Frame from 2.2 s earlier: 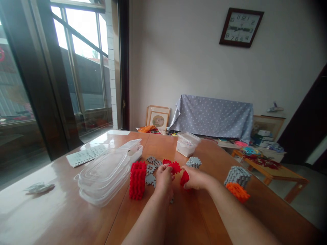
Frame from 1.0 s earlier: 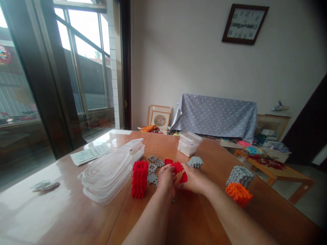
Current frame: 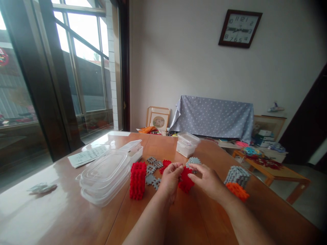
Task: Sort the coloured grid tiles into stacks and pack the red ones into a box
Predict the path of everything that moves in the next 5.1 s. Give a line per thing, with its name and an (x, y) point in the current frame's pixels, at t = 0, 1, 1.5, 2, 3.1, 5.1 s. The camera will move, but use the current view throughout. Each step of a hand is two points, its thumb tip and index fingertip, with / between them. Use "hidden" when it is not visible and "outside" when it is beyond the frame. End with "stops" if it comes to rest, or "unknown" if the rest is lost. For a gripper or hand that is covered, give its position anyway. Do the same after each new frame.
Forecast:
left hand: (185, 167)/(182, 166) (178, 163)/(182, 166) (175, 161)/(183, 165) (176, 162)/(180, 164) (178, 162)/(182, 165) (178, 163)/(182, 165)
right hand: (190, 174)/(187, 165) (198, 179)/(197, 170) unknown

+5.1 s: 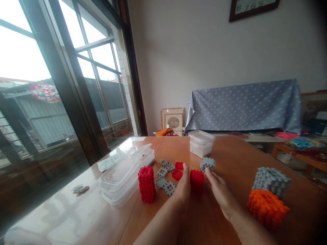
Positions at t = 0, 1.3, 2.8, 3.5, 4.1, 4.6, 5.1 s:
red tile: (177, 175) (179, 175) (195, 171) hidden hidden hidden hidden
left hand: (185, 166)/(193, 167) (177, 175)/(179, 170) unknown
right hand: (207, 170)/(202, 168) (220, 166)/(209, 169) (199, 177)/(200, 163) (203, 175)/(206, 163) (216, 166)/(210, 163) (222, 165)/(214, 165) (221, 166)/(214, 168)

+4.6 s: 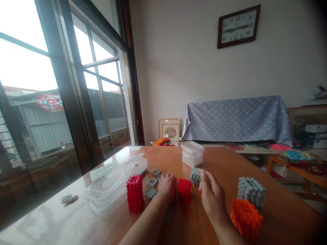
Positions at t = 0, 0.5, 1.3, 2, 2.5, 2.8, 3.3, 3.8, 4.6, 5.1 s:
red tile: (175, 180) (172, 173) (187, 175) (183, 181) (183, 181) (184, 180) hidden hidden hidden hidden
solid grey tile: (168, 214) (168, 214) (168, 214) (168, 214) (168, 214) (168, 214) (168, 214) (164, 216) (196, 164) (195, 170)
left hand: (174, 184)/(175, 184) (169, 171)/(170, 176) (172, 174)/(173, 177) (176, 182)/(178, 180) (179, 186)/(180, 184) (179, 185)/(180, 183) (170, 173)/(171, 175) (169, 171)/(169, 175) (165, 171)/(167, 175) (164, 170)/(166, 173)
right hand: (203, 174)/(198, 175) (202, 175)/(198, 178) (189, 184)/(191, 171) (193, 183)/(195, 178) (191, 185)/(190, 178) (192, 183)/(192, 180) (176, 197)/(175, 202) (168, 220)/(164, 211) (199, 166)/(201, 159) (201, 170)/(199, 158)

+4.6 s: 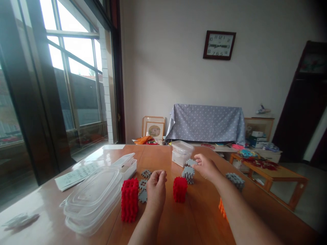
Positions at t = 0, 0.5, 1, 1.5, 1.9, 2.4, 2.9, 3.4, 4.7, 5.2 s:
grey grid tile: (152, 201) (152, 201) (152, 201) (163, 204) (173, 207) (193, 191) (196, 199) (201, 195) (242, 171) (243, 174)
left hand: (167, 172)/(166, 176) (164, 171)/(164, 174) (176, 180)/(179, 188) (162, 170)/(168, 177) (168, 170)/(171, 178) (189, 189)/(189, 189) (191, 192)/(192, 190) (197, 193)/(194, 190) (191, 185)/(193, 184) (185, 182)/(186, 180)

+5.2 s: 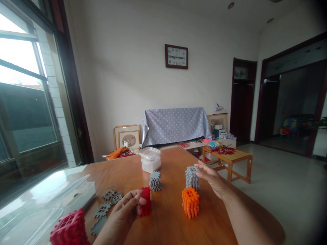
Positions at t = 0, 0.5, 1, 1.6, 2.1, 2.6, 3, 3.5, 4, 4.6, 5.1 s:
grey grid tile: (117, 197) (117, 197) (117, 197) (120, 199) (122, 200) (127, 208) (130, 213) (132, 211) (123, 193) (147, 207) (173, 217)
left hand: (139, 196)/(143, 193) (129, 191)/(133, 189) (116, 196)/(118, 194) (120, 204)/(120, 196) (124, 198)/(115, 196) (131, 205)/(122, 210) (119, 214)/(119, 209) (129, 220)/(128, 218) (119, 198)/(122, 199) (137, 207)/(146, 206) (166, 208)/(172, 212)
right hand: (198, 171)/(195, 165) (207, 165)/(204, 162) (159, 191)/(157, 202) (160, 191)/(157, 200) (157, 193)/(156, 202) (156, 195)/(157, 205) (157, 195)/(159, 205) (156, 195)/(157, 205) (155, 197)/(154, 205) (159, 212)/(154, 191) (182, 228)/(175, 203)

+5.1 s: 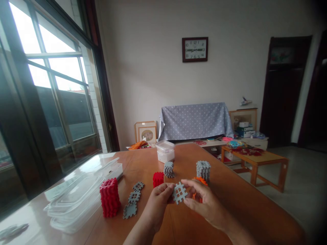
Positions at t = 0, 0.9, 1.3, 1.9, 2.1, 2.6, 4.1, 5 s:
grey grid tile: (179, 193) (204, 160) (203, 161) hidden hidden hidden hidden hidden
grey grid tile: (138, 186) (138, 186) (138, 186) (138, 186) (138, 186) hidden (157, 182) (169, 173)
left hand: (174, 184)/(179, 190) (179, 191)/(179, 199) (179, 189)/(177, 198) (167, 190)/(168, 197) (151, 185)/(151, 185) (140, 188)/(140, 184) (150, 175)/(149, 174) (151, 176)/(152, 172)
right hand: (186, 200)/(182, 183) (209, 164)/(208, 159) (214, 162)/(213, 155) (170, 169)/(168, 174) (167, 174)/(166, 179) (172, 171)/(170, 175) (156, 187)/(157, 178) (174, 176)/(175, 173)

